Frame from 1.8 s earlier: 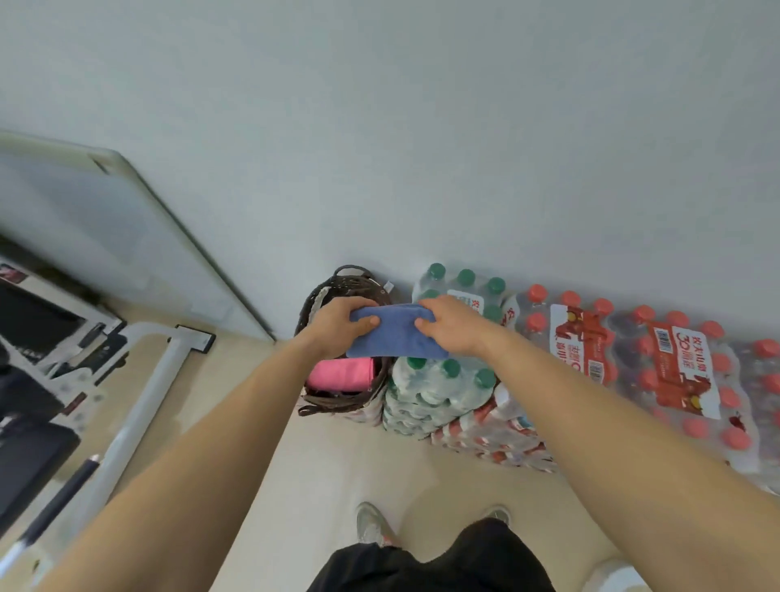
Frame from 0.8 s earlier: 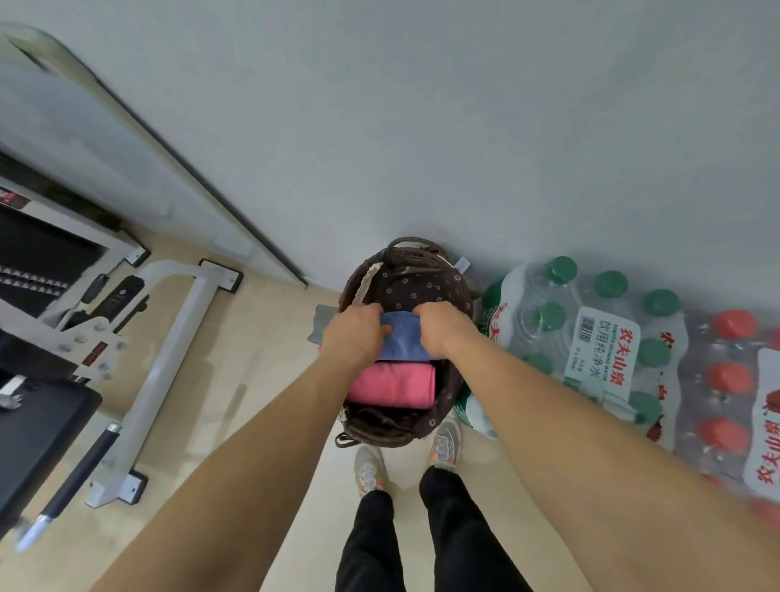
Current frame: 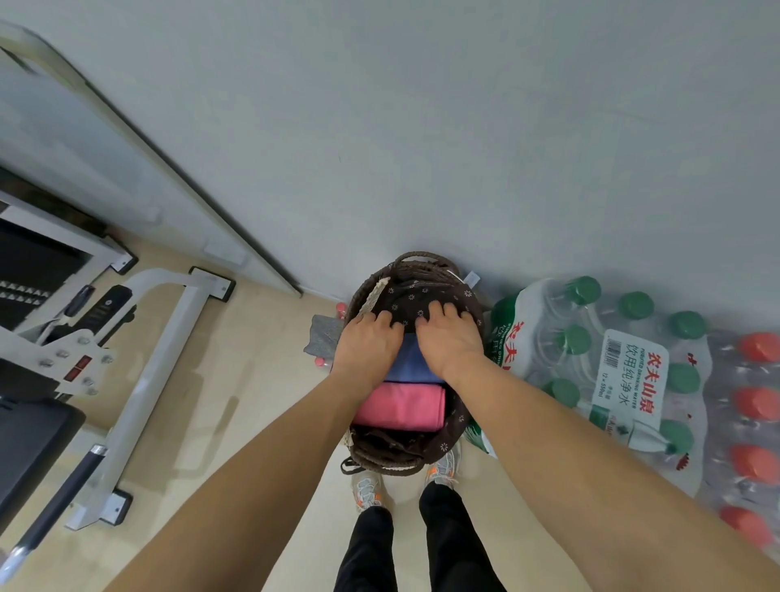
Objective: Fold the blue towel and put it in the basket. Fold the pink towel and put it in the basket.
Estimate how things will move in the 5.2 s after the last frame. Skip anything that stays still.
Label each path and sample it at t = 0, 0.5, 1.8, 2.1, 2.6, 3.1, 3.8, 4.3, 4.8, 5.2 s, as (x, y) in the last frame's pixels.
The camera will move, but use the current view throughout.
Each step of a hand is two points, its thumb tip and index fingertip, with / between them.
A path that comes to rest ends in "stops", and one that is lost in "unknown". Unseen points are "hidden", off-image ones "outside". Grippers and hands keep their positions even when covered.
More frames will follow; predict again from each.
left hand: (371, 356)/(379, 353) (373, 381)/(377, 370) outside/(55, 577) outside outside outside outside outside outside outside
right hand: (430, 333)/(426, 323) (434, 373)/(418, 357) (134, 561)/(153, 494) outside outside outside outside outside outside outside

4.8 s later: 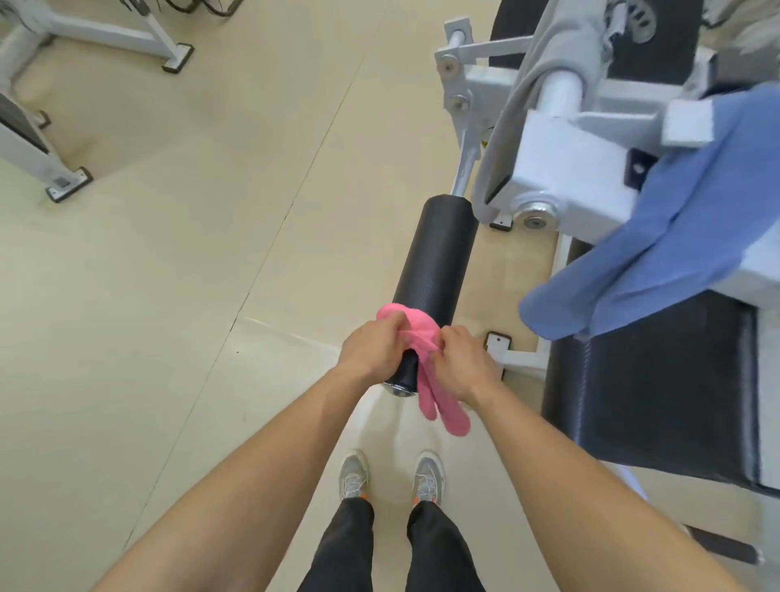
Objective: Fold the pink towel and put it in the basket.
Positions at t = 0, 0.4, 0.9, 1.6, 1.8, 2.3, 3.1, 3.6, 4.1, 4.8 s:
pink towel: (422, 348) (438, 401) (507, 562) outside outside hidden hidden hidden hidden hidden
left hand: (404, 335)/(402, 337) (452, 369)/(452, 377) outside unknown
right hand: (434, 348)/(440, 355) (496, 428)/(502, 431) outside unknown

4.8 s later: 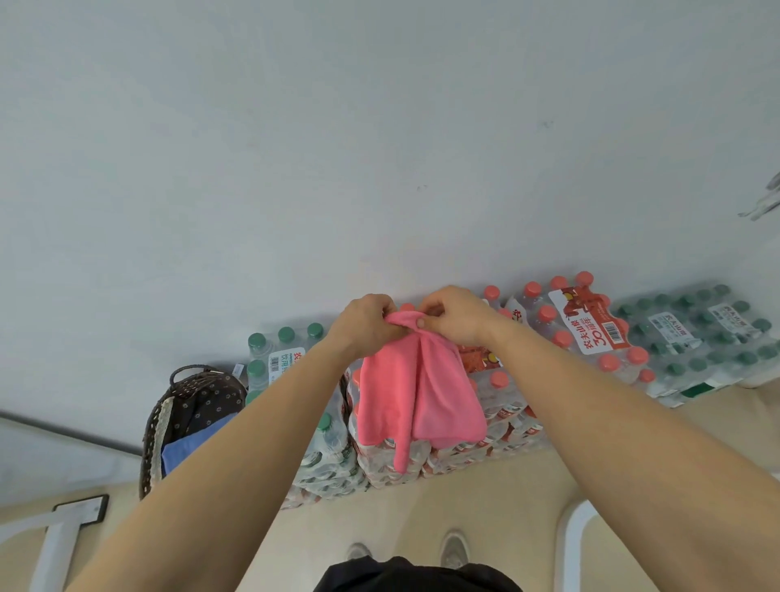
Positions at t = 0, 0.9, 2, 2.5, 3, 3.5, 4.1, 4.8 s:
pink towel: (417, 387) (395, 375) (419, 352) (432, 348) (431, 346) (417, 342) (419, 345) (398, 358)
left hand: (410, 325)/(391, 325) (362, 314)/(336, 328) (318, 306)/(322, 296) (317, 365)/(315, 360) (308, 321)/(307, 322) (295, 292)/(296, 297) (314, 331)/(314, 325) (306, 372)/(301, 368)
right hand: (417, 322)/(414, 325) (445, 362)/(463, 353) (481, 279)/(481, 272) (360, 347)/(359, 335) (346, 365)/(344, 339) (298, 342)/(324, 337) (329, 340)/(318, 350) (299, 328)/(294, 327)

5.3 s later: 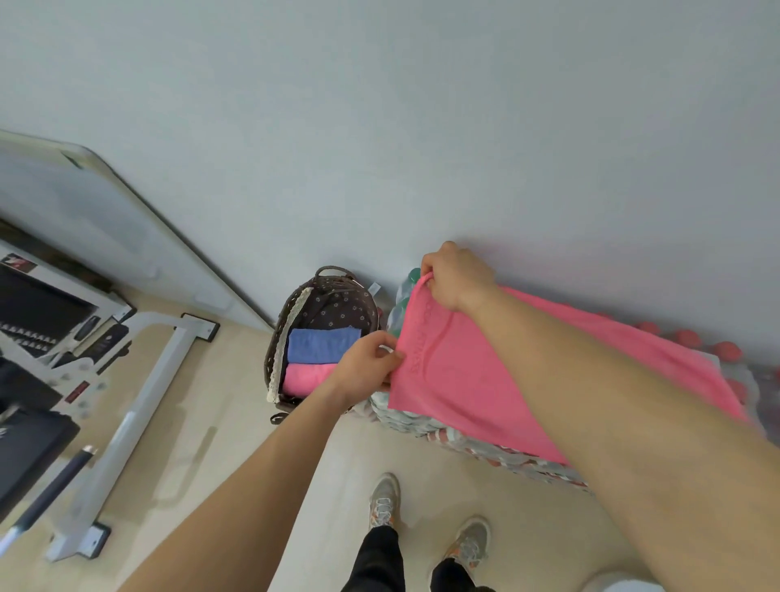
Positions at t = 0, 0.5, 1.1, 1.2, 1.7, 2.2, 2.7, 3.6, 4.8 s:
pink towel: (536, 376) (551, 376) (530, 375) (530, 374) (560, 384) (591, 389) (586, 379) (552, 379) (565, 375)
left hand: (402, 354)/(400, 355) (391, 338)/(380, 322) (687, 370)/(696, 360) (701, 384)/(723, 369) (724, 404)/(725, 395) (751, 412)/(755, 394) (733, 356)/(747, 346) (532, 311)/(527, 300) (454, 306)/(456, 284)
right hand: (438, 277)/(425, 276) (431, 291)/(420, 266) (746, 428)/(745, 408) (740, 441)/(745, 433) (761, 435)/(768, 435) (766, 398)/(747, 388) outside/(767, 350) (631, 335)/(614, 324) (560, 325)/(573, 296)

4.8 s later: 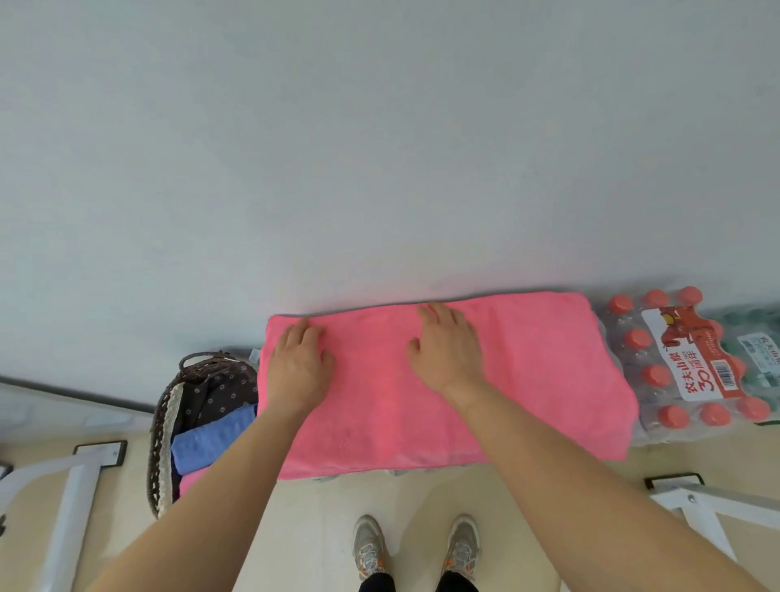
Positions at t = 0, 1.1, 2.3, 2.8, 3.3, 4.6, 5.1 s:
pink towel: (441, 383) (402, 391) (480, 403) (535, 415) (536, 393) (551, 386) (554, 406)
left hand: (320, 355)/(317, 332) (241, 338)/(245, 324) (431, 285)/(445, 289) (559, 285)/(564, 288) (590, 302)/(599, 294) (602, 304)/(598, 294) (575, 324)/(584, 319)
right hand: (417, 340)/(423, 306) (245, 420)/(263, 403) (491, 454)/(483, 421) (631, 447)/(622, 456) (656, 426)/(642, 416) (601, 309)/(599, 294) (599, 326)/(592, 312)

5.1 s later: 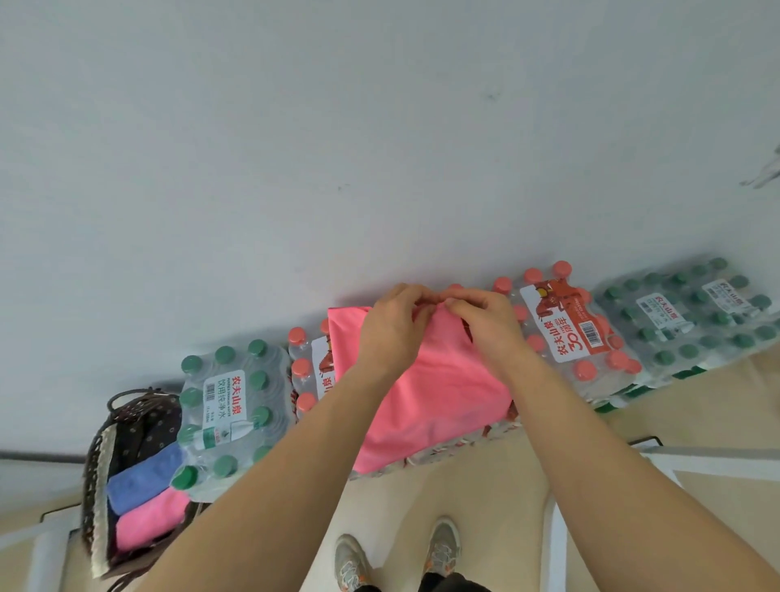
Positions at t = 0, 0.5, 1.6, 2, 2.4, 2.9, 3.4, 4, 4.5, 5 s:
pink towel: (417, 383) (416, 386) (419, 381) (422, 385) (430, 385) (419, 371) (390, 380) (352, 468) (375, 387) (367, 330)
left hand: (427, 308)/(436, 303) (436, 307)/(439, 302) (444, 299)/(442, 297) (449, 302)/(445, 301) (406, 330)/(408, 319) (327, 331)/(329, 329) (268, 324)/(267, 326) (209, 411)/(203, 412) (254, 322)/(257, 320) (253, 286)/(259, 273)
right hand: (448, 306)/(434, 295) (441, 307)/(435, 297) (453, 295)/(445, 284) (451, 304)/(450, 297) (461, 274)/(456, 272) (483, 264)/(467, 261) (472, 273)/(457, 279) (470, 349)/(454, 343) (461, 277)/(449, 281) (445, 234)/(434, 237)

